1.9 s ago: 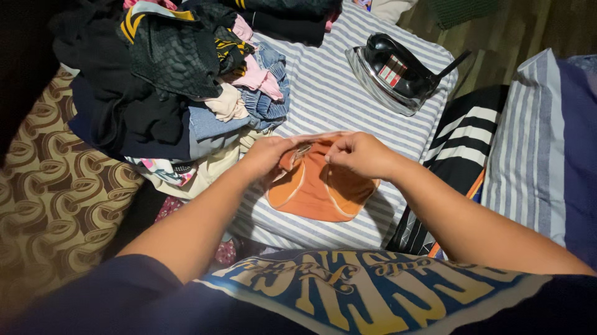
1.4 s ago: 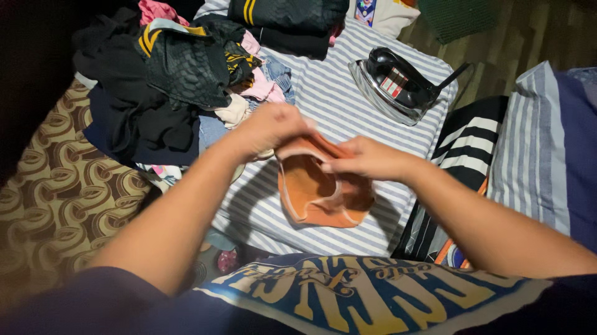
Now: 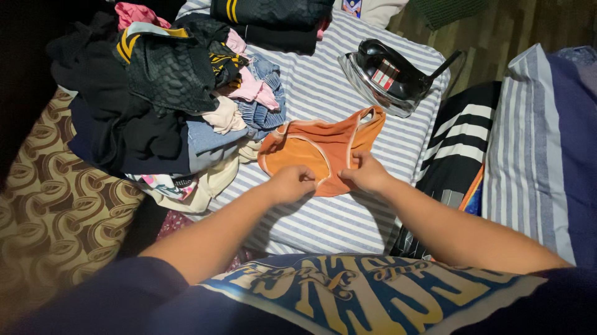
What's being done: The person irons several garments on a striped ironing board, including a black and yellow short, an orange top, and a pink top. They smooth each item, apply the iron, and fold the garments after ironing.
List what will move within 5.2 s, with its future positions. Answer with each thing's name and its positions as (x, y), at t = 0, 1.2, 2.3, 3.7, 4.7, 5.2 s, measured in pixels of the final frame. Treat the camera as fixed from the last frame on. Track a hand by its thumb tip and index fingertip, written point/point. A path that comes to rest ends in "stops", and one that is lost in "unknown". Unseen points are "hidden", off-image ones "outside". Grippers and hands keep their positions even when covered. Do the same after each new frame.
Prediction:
orange underwear: (326, 151) (315, 181) (350, 194) stops
left hand: (316, 185)/(313, 181) (297, 153)/(297, 159) (262, 106)/(332, 123) (238, 96)/(326, 93) (290, 111)/(372, 123) (314, 121)/(389, 139)
right hand: (341, 171)/(352, 156) (334, 161)/(327, 160) (339, 159)/(324, 160) (414, 87)/(336, 111) (508, 45)/(466, 36) unknown

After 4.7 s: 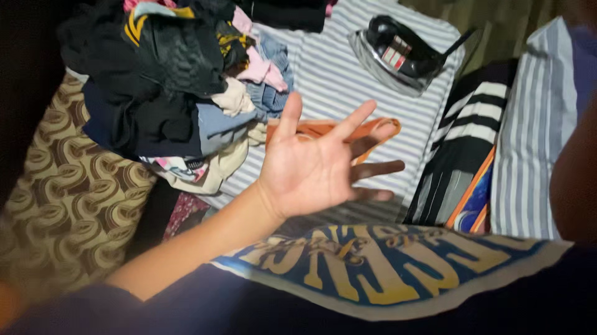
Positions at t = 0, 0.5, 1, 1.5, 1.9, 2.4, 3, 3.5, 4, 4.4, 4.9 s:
orange underwear: (322, 132) (322, 132) (322, 132) (322, 132) (322, 132) (322, 132) (345, 152) (345, 144) (347, 156) (346, 158) (359, 148)
left hand: (291, 93)/(377, 104) (316, 103)/(396, 121) (300, 136)/(377, 168) (265, 119)/(343, 139) (261, 118)/(328, 126) (266, 118)/(324, 125) (288, 133)/(291, 137) (300, 142)/(281, 129) (313, 145)/(313, 136) (322, 148)/(319, 140) (332, 126)/(327, 135)

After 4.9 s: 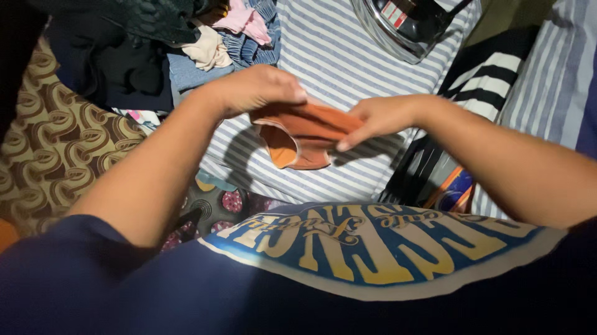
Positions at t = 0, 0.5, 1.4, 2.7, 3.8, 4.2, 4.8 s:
orange underwear: (306, 133) (329, 106) (338, 101) (310, 101) (307, 101) (302, 102) (282, 79)
black clothes iron: (401, 23) (401, 23) (401, 23) (401, 23) (400, 24) (375, 84) (306, 103)
left hand: (304, 100)/(301, 109) (277, 123)/(270, 123) (260, 105)/(259, 116) (241, 87)/(233, 81) (266, 117)/(260, 113) (241, 102)/(244, 110) (237, 105)/(241, 111)
right hand: (342, 146)/(346, 142) (383, 48)/(378, 53) (402, 58)/(396, 50) (378, 9)/outside outside (384, 45)/(396, 74) (312, 84)/(323, 107)

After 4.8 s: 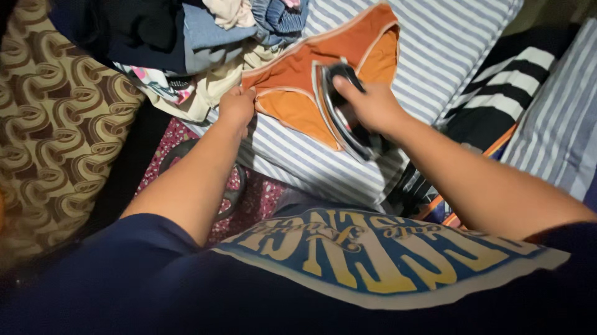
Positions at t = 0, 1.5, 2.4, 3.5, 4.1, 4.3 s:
orange underwear: (312, 74) (322, 86) (320, 101) (314, 98) (312, 111) (302, 80)
black clothes iron: (350, 112) (379, 83) (382, 110) (399, 90) (285, 114) (302, 125)
left hand: (254, 90)/(256, 97) (286, 105)/(263, 80) (300, 140)/(280, 85) (280, 125)/(261, 92) (222, 108)/(224, 106) (223, 109)/(226, 108)
right hand: (341, 83)/(346, 108) (354, 60)/(355, 80) (357, 77)/(365, 85) (397, 47)/(400, 78) (267, 96)/(284, 101) (288, 112)/(307, 115)

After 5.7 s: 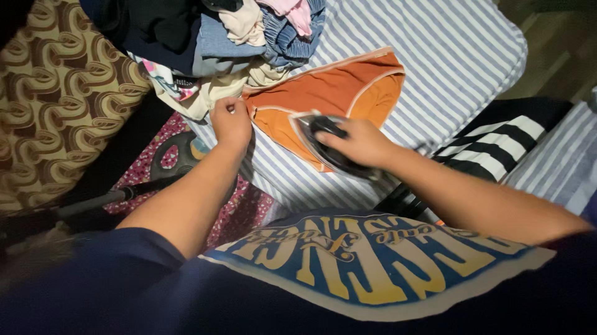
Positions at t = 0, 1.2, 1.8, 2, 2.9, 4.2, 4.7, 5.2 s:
orange underwear: (325, 100) (330, 105) (331, 100) (330, 91) (340, 93) (360, 104) (350, 101) (343, 109)
black clothes iron: (336, 146) (399, 123) (331, 124) (325, 131) (313, 126) (468, 136) (489, 45) (500, 55)
left hand: (241, 101)/(239, 103) (272, 118)/(259, 98) (265, 107)/(258, 98) (264, 103)/(257, 95) (261, 88)/(260, 96) (334, 83)/(334, 62) (332, 97)/(322, 92) (296, 123)/(286, 128)
right hand: (321, 138)/(333, 142) (381, 94)/(381, 116) (316, 99)/(329, 113) (312, 112)/(323, 121) (300, 114)/(317, 124) (457, 111)/(460, 136) (467, 4)/(491, 6) (384, 98)/(393, 94)

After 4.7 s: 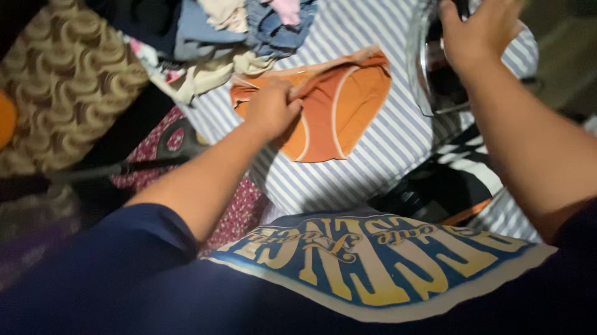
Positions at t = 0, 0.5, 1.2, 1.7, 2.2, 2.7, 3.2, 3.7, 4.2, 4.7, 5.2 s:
orange underwear: (319, 107) (307, 118) (312, 66) (328, 118) (335, 34) (330, 109) (333, 105) (333, 104) (337, 102) (335, 113) (338, 111)
black clothes iron: (443, 58) (425, 80) stops
left hand: (299, 104)/(290, 98) (259, 133)/(251, 136) (236, 118)/(237, 109) (267, 166)/(261, 163) unknown
right hand: (441, 2)/(469, 4) (346, 108)/(362, 101) (401, 93)/(406, 86) (396, 158)/(404, 146) (479, 53)/(490, 37) (388, 164)/(391, 157) (389, 134)/(397, 130) (341, 157)/(340, 142) (363, 135)/(366, 133) (373, 141)/(384, 140) (398, 141)/(410, 147)

